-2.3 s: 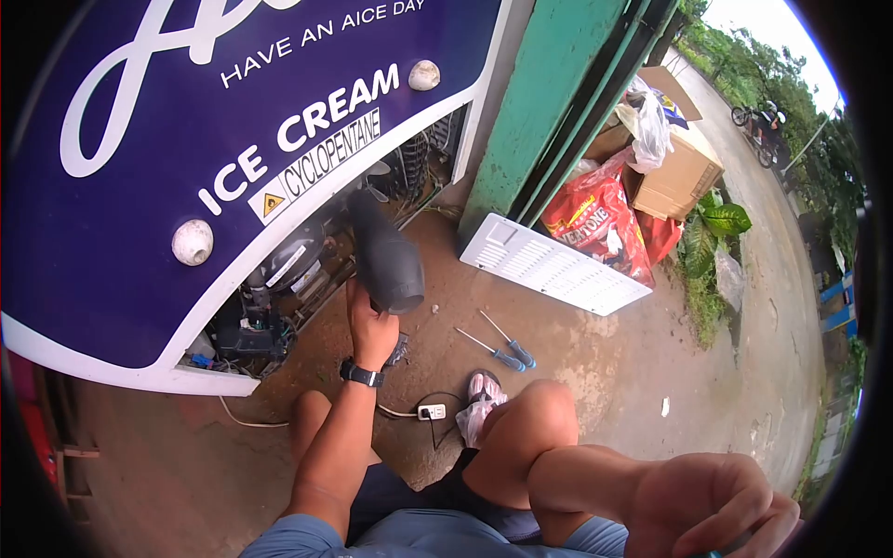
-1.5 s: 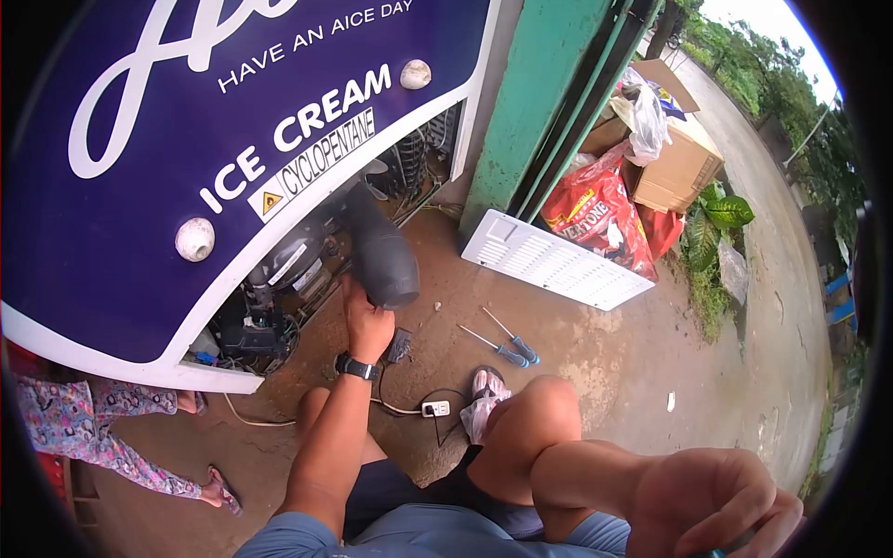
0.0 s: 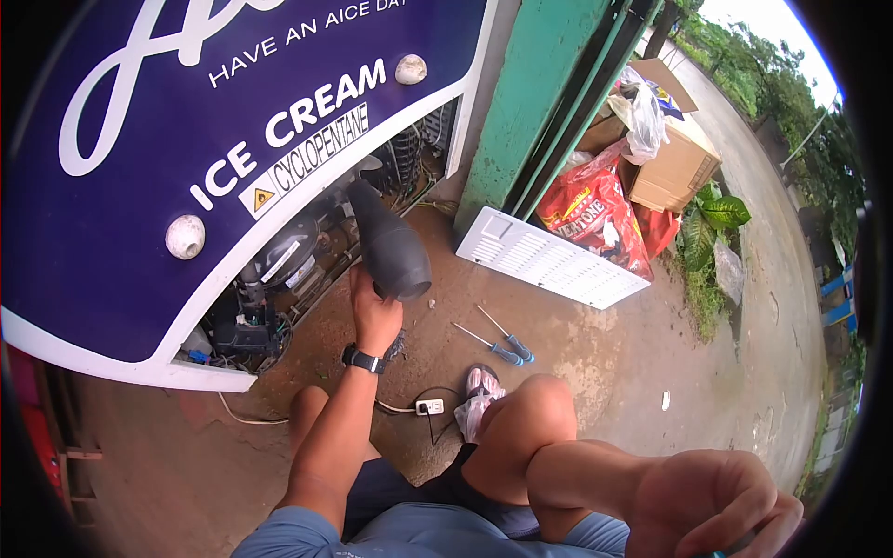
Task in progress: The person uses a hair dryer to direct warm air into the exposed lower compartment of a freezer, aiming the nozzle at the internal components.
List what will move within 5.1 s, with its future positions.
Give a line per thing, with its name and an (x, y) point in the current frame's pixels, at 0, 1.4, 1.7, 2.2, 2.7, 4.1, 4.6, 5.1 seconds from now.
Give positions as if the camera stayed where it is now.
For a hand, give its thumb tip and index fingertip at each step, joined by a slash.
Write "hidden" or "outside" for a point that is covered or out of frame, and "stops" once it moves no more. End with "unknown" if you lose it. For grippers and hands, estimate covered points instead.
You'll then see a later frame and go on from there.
black hair dryer: (389, 247) (375, 252) (384, 247) (387, 242) (387, 244) (385, 244) (357, 267) (352, 271)
left hand: (403, 279)/(387, 260) (389, 284)/(373, 267) (397, 281)/(382, 264) (400, 274)/(384, 257) (396, 276)/(381, 259) (396, 277)/(382, 260) (377, 298)/(360, 281) (376, 302)/(369, 284)

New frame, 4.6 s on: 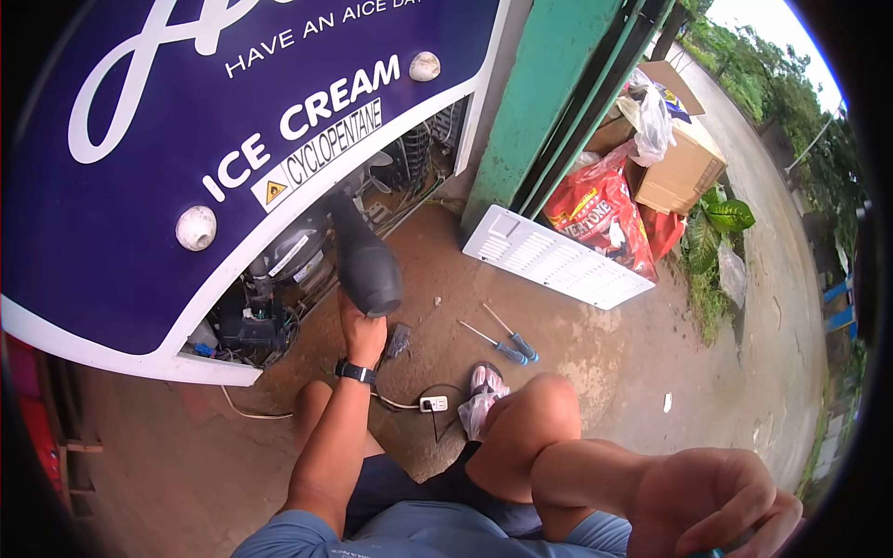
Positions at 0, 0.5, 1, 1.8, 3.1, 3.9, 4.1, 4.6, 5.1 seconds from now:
black hair dryer: (366, 262) (360, 267) (360, 270) (381, 249) (365, 257) (401, 250) (396, 269) (382, 278) (392, 259)
left hand: (386, 294)/(369, 276) (384, 298)/(378, 279) (384, 290)/(372, 275) (398, 280)/(379, 256) (386, 287)/(372, 263) (417, 280)/(391, 259) (410, 301)/(385, 281) (398, 313)/(371, 291) (407, 291)/(381, 272)

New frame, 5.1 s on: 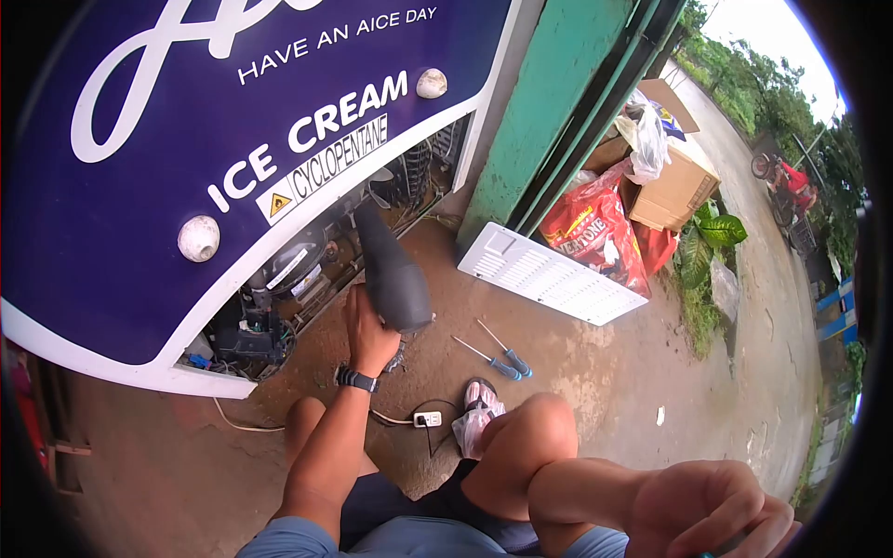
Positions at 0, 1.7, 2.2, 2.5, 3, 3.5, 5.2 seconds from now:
black hair dryer: (392, 275) (363, 277) (357, 276) (361, 273) (386, 259) (384, 265) (386, 255)
left hand: (406, 307)/(380, 288) (384, 306)/(367, 282) (379, 308)/(370, 288) (383, 303)/(370, 282) (403, 289)/(387, 263) (400, 293)/(385, 269) (401, 286)/(379, 262)

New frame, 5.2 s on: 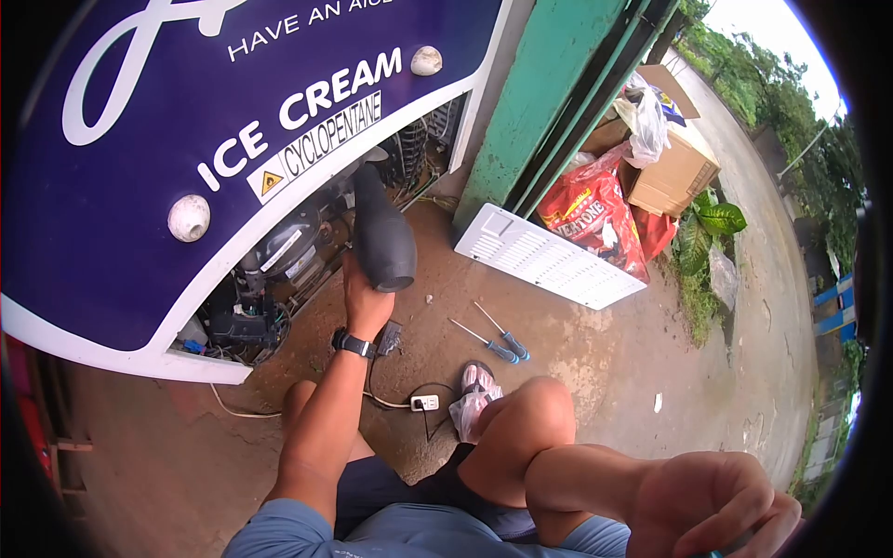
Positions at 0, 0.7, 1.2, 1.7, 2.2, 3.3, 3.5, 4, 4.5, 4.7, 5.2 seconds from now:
black hair dryer: (381, 234) (344, 255) (352, 248) (361, 249) (381, 232) (388, 237) (385, 232) (379, 250) (387, 240) stops
left hand: (396, 266)/(374, 242) (377, 280)/(366, 266) (380, 272)/(365, 260) (380, 278)/(362, 258) (396, 263)/(380, 241) (401, 268)/(380, 247) (396, 263)/(377, 245) (392, 281)/(373, 262) (399, 270)/(380, 250) stops

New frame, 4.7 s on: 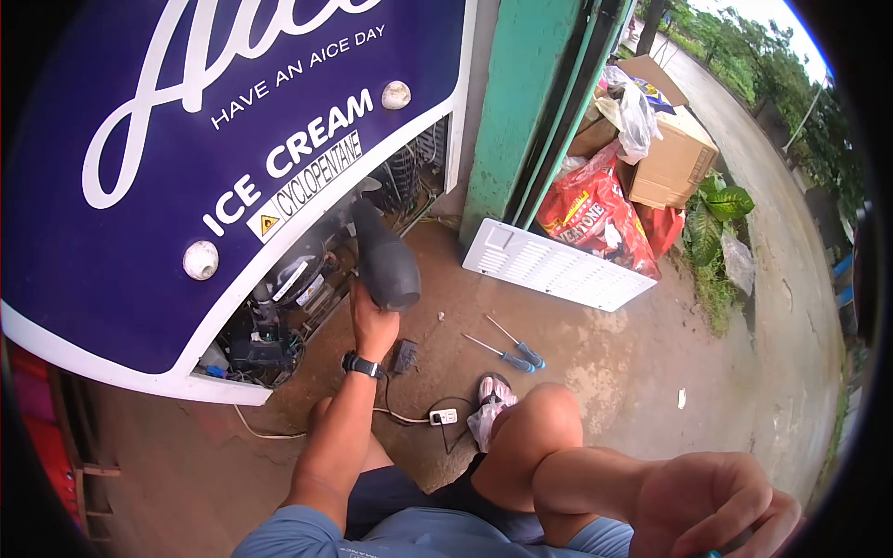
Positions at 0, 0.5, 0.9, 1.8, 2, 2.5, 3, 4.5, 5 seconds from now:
black hair dryer: (385, 259) (385, 261) (386, 257) (384, 257) (387, 260) (372, 274) (358, 276) (371, 275) (360, 284)
left hand: (398, 289)/(379, 270) (398, 291)/(379, 272) (400, 286)/(380, 266) (401, 284)/(378, 266) (403, 285)/(380, 268) (393, 299)/(372, 285) (376, 300)/(353, 282) (385, 302)/(368, 283) (378, 311)/(358, 292)

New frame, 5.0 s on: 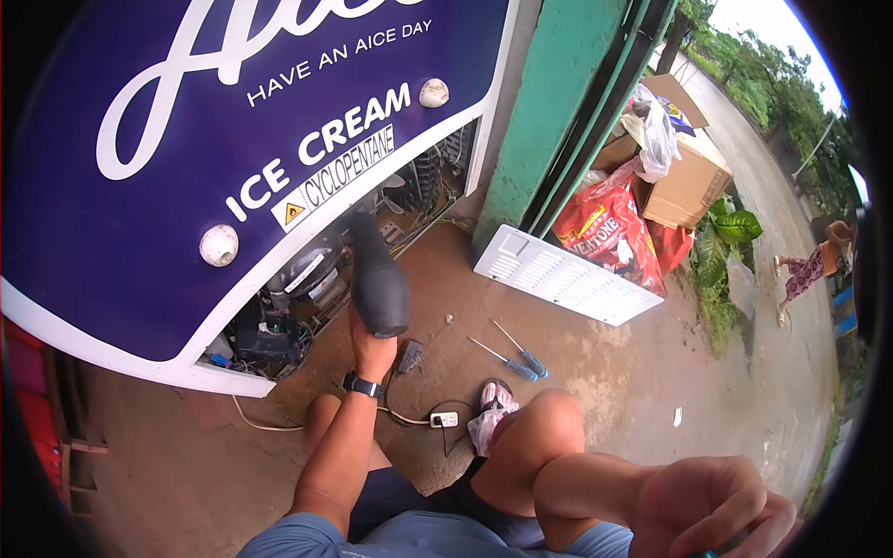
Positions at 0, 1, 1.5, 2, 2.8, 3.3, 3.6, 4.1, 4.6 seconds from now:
black hair dryer: (377, 282) (373, 283) (372, 283) (369, 275) (386, 273) (375, 275) (391, 257) (378, 276) (392, 263)
left hand: (393, 310)/(374, 289) (393, 311)/(388, 298) (392, 305)/(387, 290) (395, 298)/(383, 282) (410, 295)/(398, 278) (396, 305)/(394, 289) (407, 281)/(404, 263) (399, 302)/(391, 284) (409, 287)/(402, 268)

